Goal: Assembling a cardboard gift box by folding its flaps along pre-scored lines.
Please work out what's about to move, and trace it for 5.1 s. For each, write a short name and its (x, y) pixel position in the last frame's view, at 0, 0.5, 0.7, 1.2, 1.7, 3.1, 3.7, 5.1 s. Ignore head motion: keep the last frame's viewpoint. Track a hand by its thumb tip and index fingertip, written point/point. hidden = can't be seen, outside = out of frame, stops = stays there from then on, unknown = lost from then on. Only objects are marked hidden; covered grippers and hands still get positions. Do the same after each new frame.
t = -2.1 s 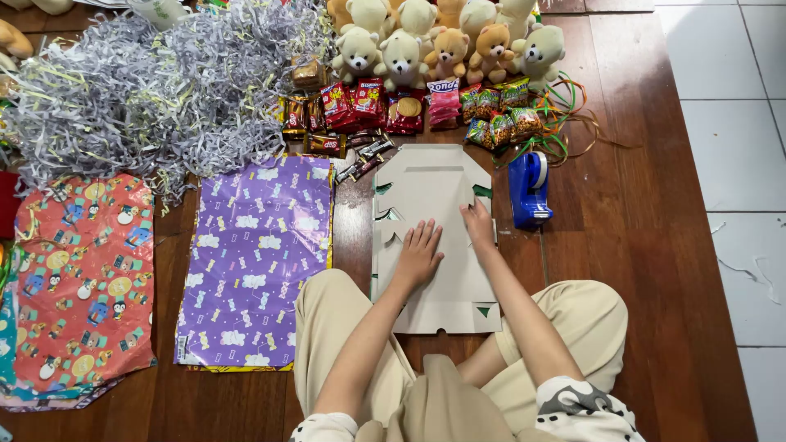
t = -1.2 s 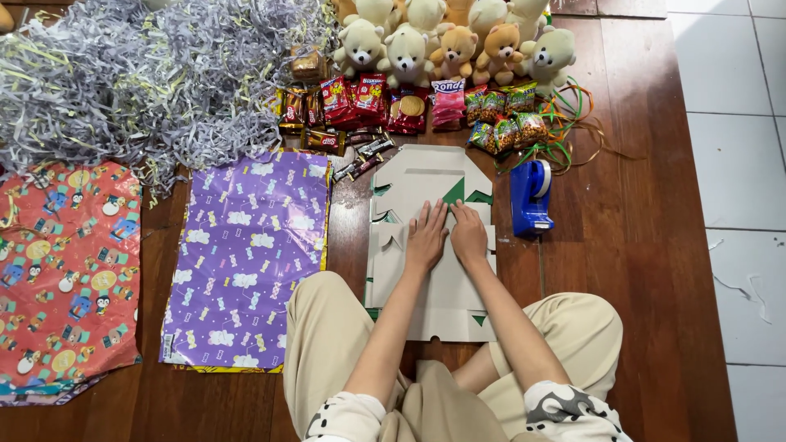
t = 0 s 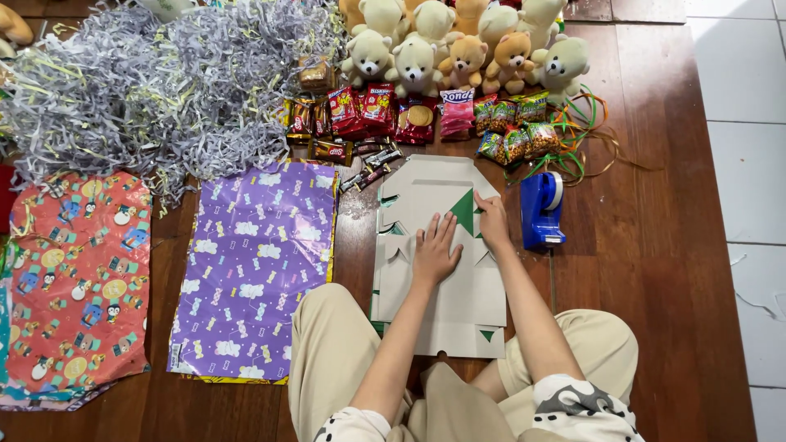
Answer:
left hand: (463, 245)/(456, 216) (461, 246)/(456, 217) (462, 246)/(456, 217) (461, 246)/(455, 216) (464, 245)/(457, 216) (463, 244)/(457, 215) (463, 245)/(457, 215) (429, 230)/(428, 222)
right hand: (479, 192)/(474, 198) (475, 198)/(473, 192) (480, 203)/(470, 187) (469, 196)/(468, 199) (471, 203)/(464, 228) (476, 244)/(472, 225) (465, 254)/(472, 232) (444, 250)/(463, 226)

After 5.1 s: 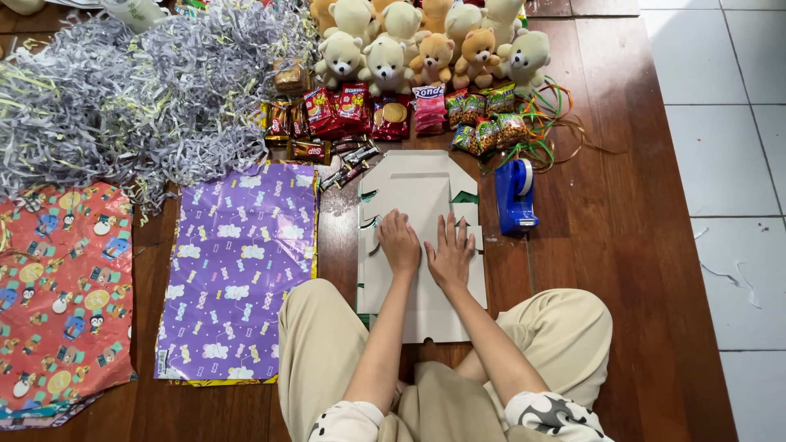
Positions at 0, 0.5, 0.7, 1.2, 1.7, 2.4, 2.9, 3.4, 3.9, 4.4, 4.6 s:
left hand: (409, 223)/(407, 216) (384, 224)/(358, 217) (386, 224)/(360, 215) (395, 229)/(377, 209) (408, 223)/(399, 203) (408, 220)/(402, 204) (407, 213)/(396, 195) (402, 207)/(396, 195) (403, 206)/(396, 195) (402, 229)/(396, 210) (401, 229)/(397, 212)
right hand: (424, 241)/(440, 216) (428, 235)/(450, 215) (430, 234)/(449, 215) (430, 234)/(451, 214) (431, 236)/(447, 215) (427, 240)/(409, 220) stops

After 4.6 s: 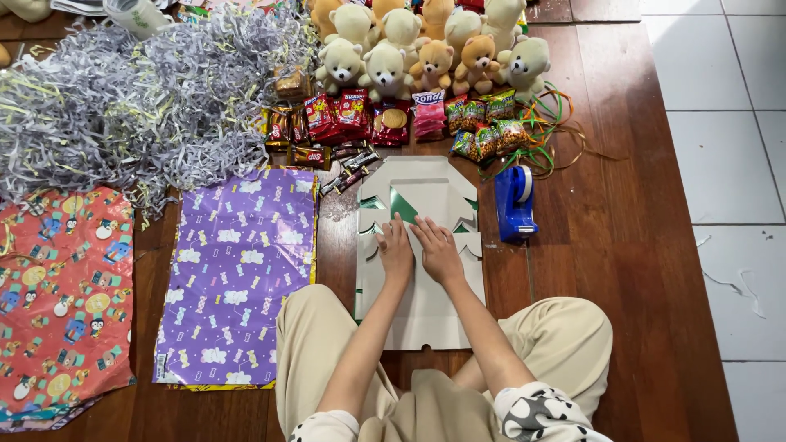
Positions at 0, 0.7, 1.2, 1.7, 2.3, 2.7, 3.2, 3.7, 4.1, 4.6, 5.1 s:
left hand: (402, 233)/(398, 216) (394, 225)/(394, 216) (393, 230)/(395, 216) (387, 233)/(393, 221) (403, 252)/(390, 231) (402, 232)/(399, 229) (399, 229)/(398, 208) (406, 223)/(399, 198) (410, 210)/(398, 189) (411, 212)/(398, 193) (423, 235)/(424, 233)

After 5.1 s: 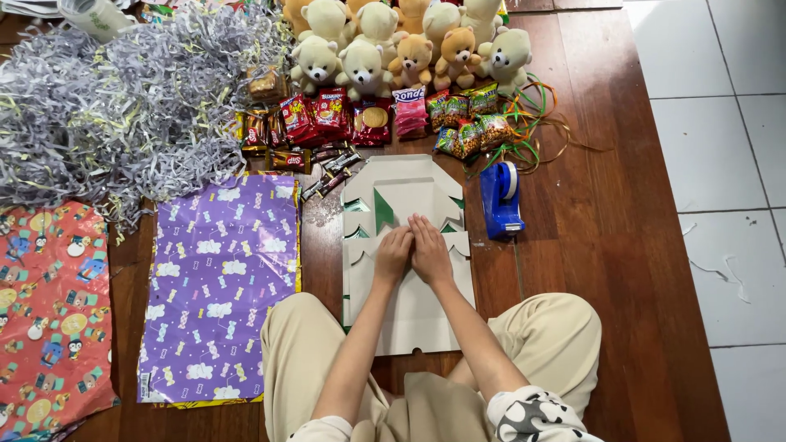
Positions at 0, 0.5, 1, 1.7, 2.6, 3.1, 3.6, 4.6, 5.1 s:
left hand: (411, 237)/(412, 235) (403, 229)/(395, 209) (403, 226)/(395, 206) (403, 228)/(395, 207) (409, 208)/(400, 189) (408, 206)/(401, 188) (408, 207)/(394, 187) stops
right hand: (417, 244)/(410, 216) (409, 237)/(409, 216) (416, 202)/(429, 167) (417, 206)/(426, 185) (417, 206)/(423, 184) (417, 206)/(416, 185) (419, 206)/(426, 185) (410, 204)/(394, 185) (419, 209)/(410, 185)

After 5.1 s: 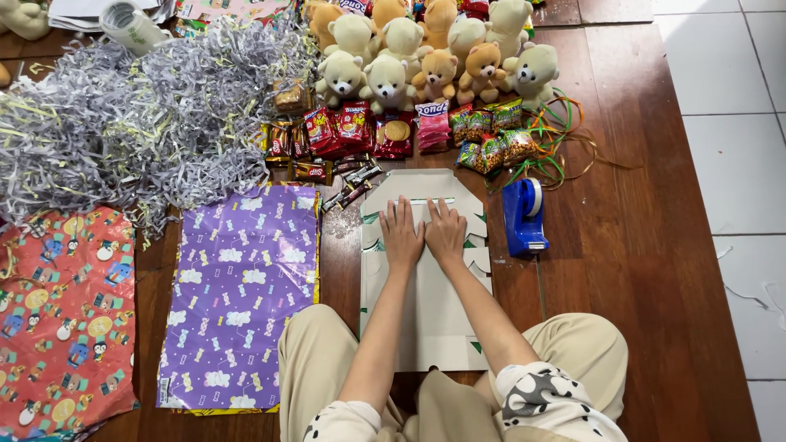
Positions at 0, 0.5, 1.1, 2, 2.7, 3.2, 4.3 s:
left hand: (424, 220)/(410, 199) (424, 220)/(415, 199) (423, 221)/(404, 200) (450, 297)/(431, 273) (449, 293)/(433, 270) (456, 313)/(444, 289) (458, 320)/(443, 297)
right hand: (436, 222)/(428, 198) (439, 217)/(434, 199) (440, 218)/(442, 197) (422, 211)/(421, 196) (418, 196)/(417, 178) (425, 188)/(421, 178) (421, 269)/(418, 254)

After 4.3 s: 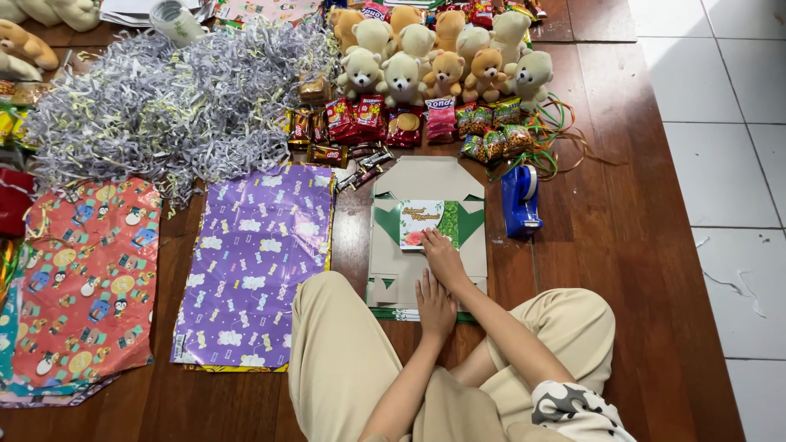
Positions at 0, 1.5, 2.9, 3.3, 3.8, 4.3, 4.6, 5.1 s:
left hand: (454, 295)/(441, 273) (421, 230)/(413, 206) (419, 229)/(412, 206) (421, 227)/(418, 206) (418, 225)/(407, 204) stops
right hand: (421, 249)/(419, 234) (423, 231)/(434, 207) (428, 223)/(441, 202) (430, 222)/(439, 204) (430, 222)/(440, 202) (430, 220)/(433, 198) (417, 222)/(415, 205) (430, 223)/(424, 202)

